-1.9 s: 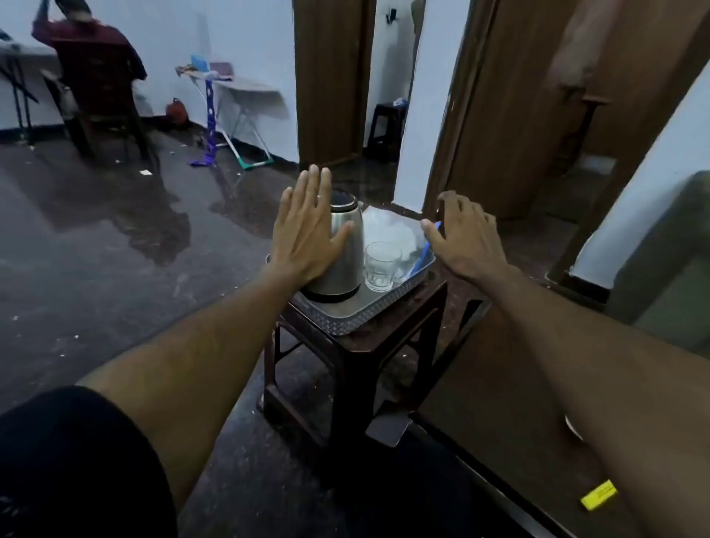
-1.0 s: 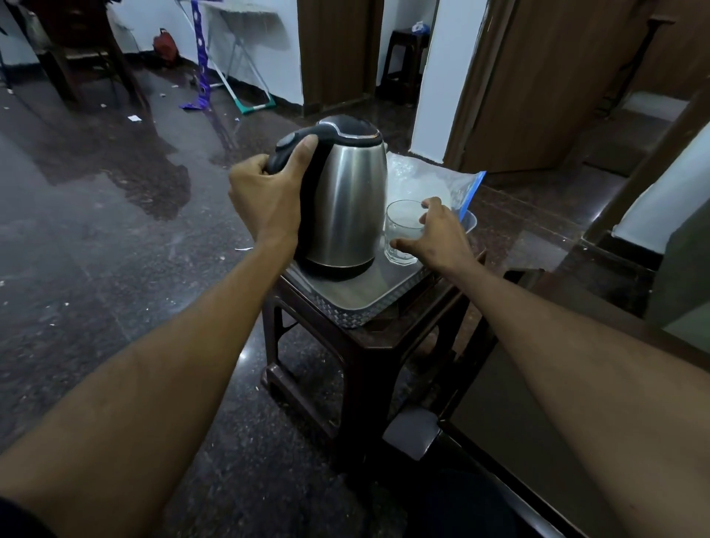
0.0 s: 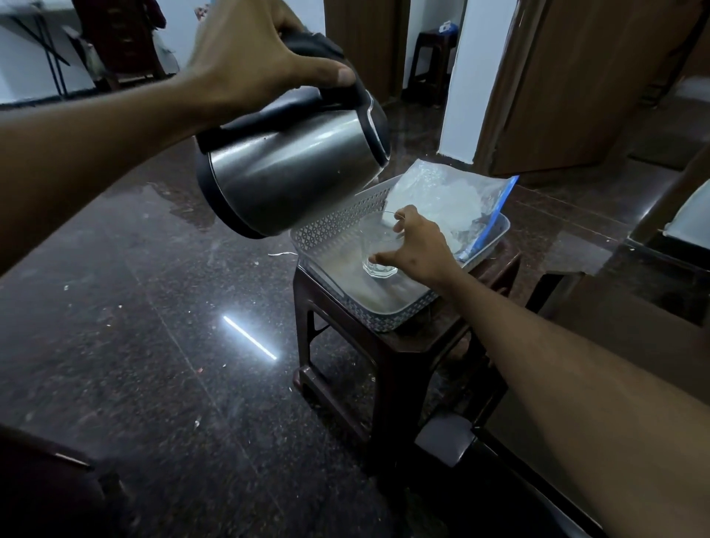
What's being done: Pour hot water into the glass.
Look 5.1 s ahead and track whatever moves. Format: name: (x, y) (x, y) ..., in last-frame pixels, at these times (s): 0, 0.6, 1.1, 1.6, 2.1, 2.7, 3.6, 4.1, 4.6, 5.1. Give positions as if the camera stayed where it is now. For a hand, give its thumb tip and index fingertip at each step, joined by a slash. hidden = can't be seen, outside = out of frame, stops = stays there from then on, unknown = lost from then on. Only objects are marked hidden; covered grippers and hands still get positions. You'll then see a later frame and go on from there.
steel electric kettle: (297, 161) (299, 175) (297, 177) (294, 180) (291, 182) (288, 184) (289, 189) (293, 187) (339, 137) (364, 188)
clear drinking glass: (379, 244) (380, 245) (381, 245) (382, 245) (381, 244) (382, 245) (382, 246) (390, 238) (435, 185) (488, 200)
left hand: (356, 65)/(315, 63) (393, 104)/(355, 104) (397, 119)/(349, 119) (398, 123)/(351, 121) (392, 129)/(351, 119) (383, 132)/(347, 120) (382, 135)/(342, 126) (379, 114)/(337, 112) outside/(326, 46) (359, 105)/(334, 164)
right hand: (369, 261)/(399, 220) (367, 261)/(397, 221) (368, 260)/(397, 220) (368, 260)/(397, 220) (368, 260)/(396, 221) (369, 261)/(395, 221) (365, 256)/(397, 217) (373, 243)/(405, 212) (412, 187)/(449, 155) (461, 204)/(502, 168)

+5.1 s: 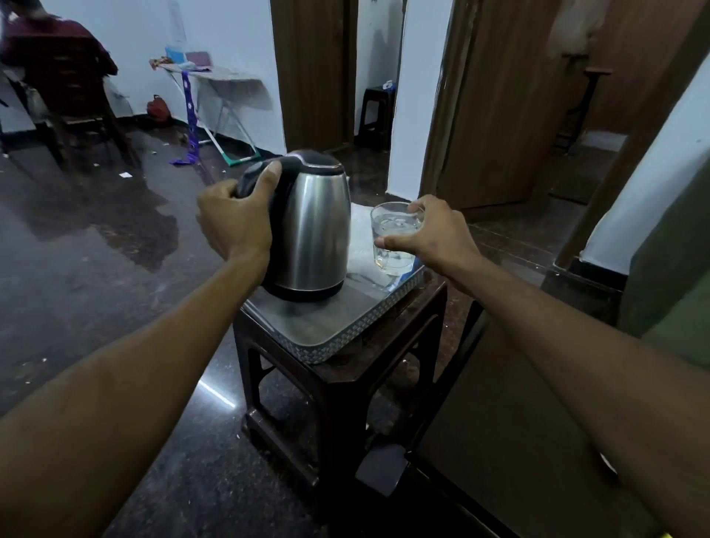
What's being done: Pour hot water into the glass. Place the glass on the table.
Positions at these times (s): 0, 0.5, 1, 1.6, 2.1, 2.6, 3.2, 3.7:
steel electric kettle: (306, 227) (300, 250) (299, 259) stops
clear drinking glass: (395, 237) (401, 251) (442, 244) (632, 317) outside outside outside outside
left hand: (274, 159)/(259, 209) (259, 211)/(257, 247) (452, 277)/(423, 206) (626, 341)/(600, 294) outside outside outside (709, 391)/(683, 320)
right hand: (374, 242)/(410, 210) (380, 257)/(415, 223) (419, 255)/(453, 221) (609, 321)/(643, 281) outside outside outside outside

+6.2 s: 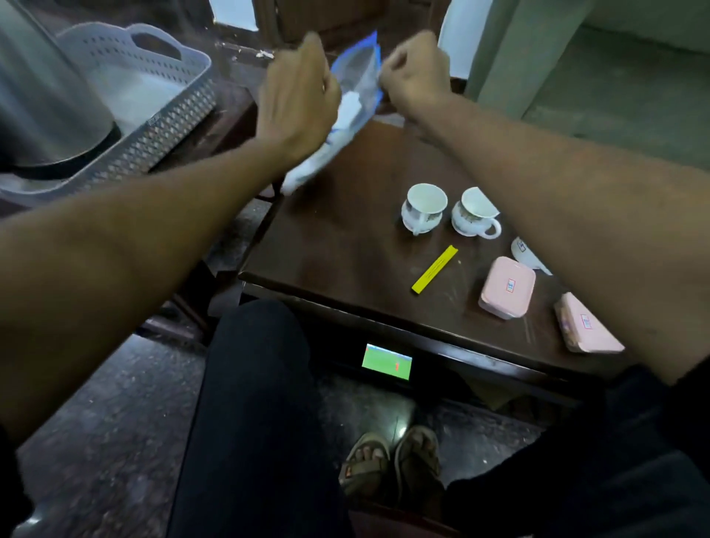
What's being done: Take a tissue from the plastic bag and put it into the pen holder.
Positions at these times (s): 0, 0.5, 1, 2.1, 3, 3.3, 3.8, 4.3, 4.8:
clear plastic bag with blue zip: hidden (371, 170) (371, 172) (350, 184) (352, 182) (366, 186) (355, 181) stops
white tissue: hidden hidden hidden hidden (420, 162) (466, 120) (572, 68) (648, 81) (652, 110)

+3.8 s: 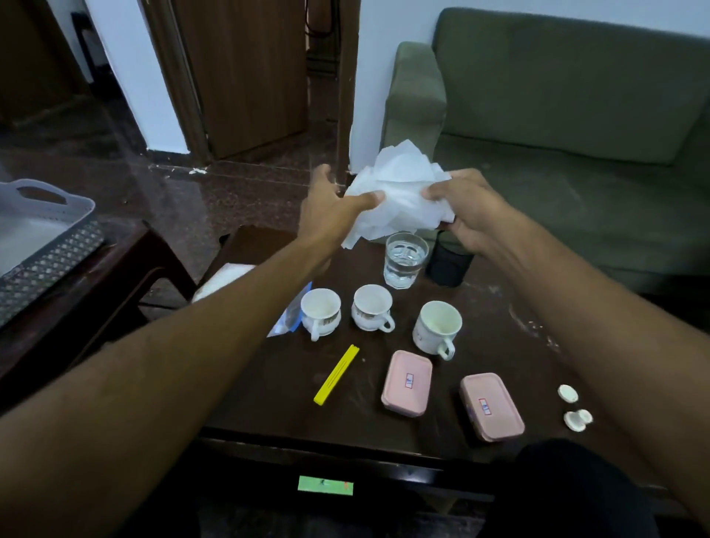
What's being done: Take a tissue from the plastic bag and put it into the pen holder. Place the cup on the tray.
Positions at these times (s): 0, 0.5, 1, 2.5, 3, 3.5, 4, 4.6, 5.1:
white tissue: (397, 194) (455, 198) (472, 215) (464, 238) stops
small white teacup: (321, 312) (321, 312) (321, 312) (321, 312) (321, 312) (323, 311) (326, 311) (317, 280) (46, 139)
small white teacup: (373, 307) (373, 307) (373, 307) (373, 307) (373, 307) (368, 309) (372, 311) (362, 290) (127, 169)
left hand: (382, 190)/(335, 168) (429, 181)/(425, 199) (470, 218)/(452, 198) (376, 249)/(369, 235) (320, 304)/(329, 269) (322, 329)/(320, 313) (317, 332)/(318, 301) (308, 306)/(305, 265) (18, 155)/(33, 111)
right hand: (425, 197)/(427, 189) (474, 217)/(475, 207) (493, 203)/(480, 217) (478, 232)/(476, 206) (406, 292)/(383, 258) (369, 319)/(358, 289) (391, 322)/(371, 291) (343, 301)/(353, 286) (107, 190)/(101, 151)

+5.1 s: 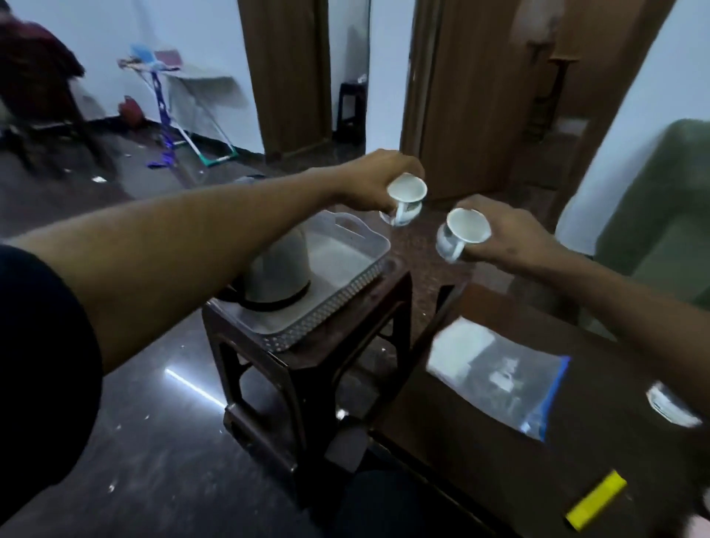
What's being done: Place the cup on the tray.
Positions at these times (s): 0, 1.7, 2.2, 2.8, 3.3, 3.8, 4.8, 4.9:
small white teacup: (404, 199) hidden (310, 232) stops
small white teacup: (463, 234) hidden (334, 244) stops
white mug: outside outside outside outside outside outside (575, 292) (512, 254)

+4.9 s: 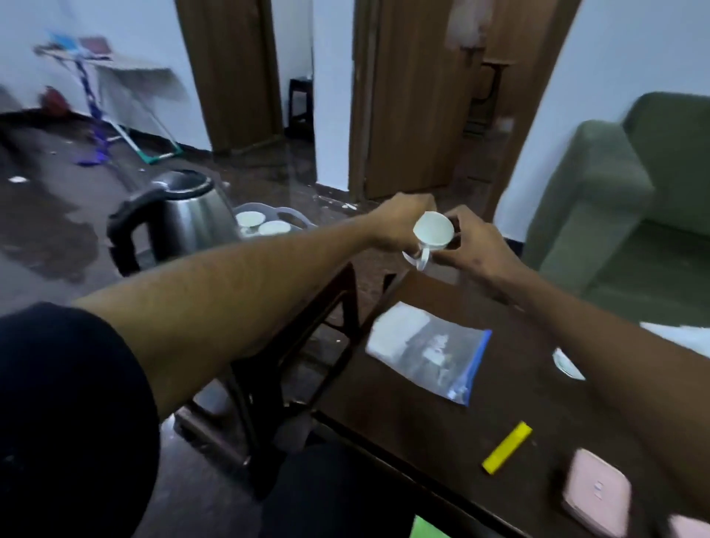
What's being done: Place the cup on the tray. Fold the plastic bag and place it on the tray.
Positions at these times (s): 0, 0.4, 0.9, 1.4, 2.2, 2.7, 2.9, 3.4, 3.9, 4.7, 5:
clear plastic bag with blue zip: (429, 351) (429, 351) (429, 351) (429, 351) (429, 351) (429, 351) (429, 351) (417, 358) (427, 376) (408, 378) (412, 378)
white mug: (429, 237) (298, 217) (296, 247) (297, 247) (297, 247) (297, 247) (297, 247) (297, 247) hidden hidden hidden
left hand: (426, 254)/(426, 221) (287, 232)/(299, 200) (290, 250)/(303, 221) (294, 235)/(312, 214) (581, 427)/(561, 367) (633, 496)/(578, 410) (494, 366)/(480, 332) (402, 361)/(382, 366) (391, 367)/(375, 340) (397, 375)/(370, 347) (405, 365)/(385, 330)
right hand: (425, 258)/(441, 227) (293, 234)/(309, 207) (293, 253)/(310, 234) (349, 249)/(360, 221) (628, 418)/(638, 384) (707, 516)/(678, 462) (580, 419)/(570, 383) (430, 364)/(428, 343) (397, 372)/(388, 345) (425, 358)/(431, 328) (449, 370)/(463, 354)

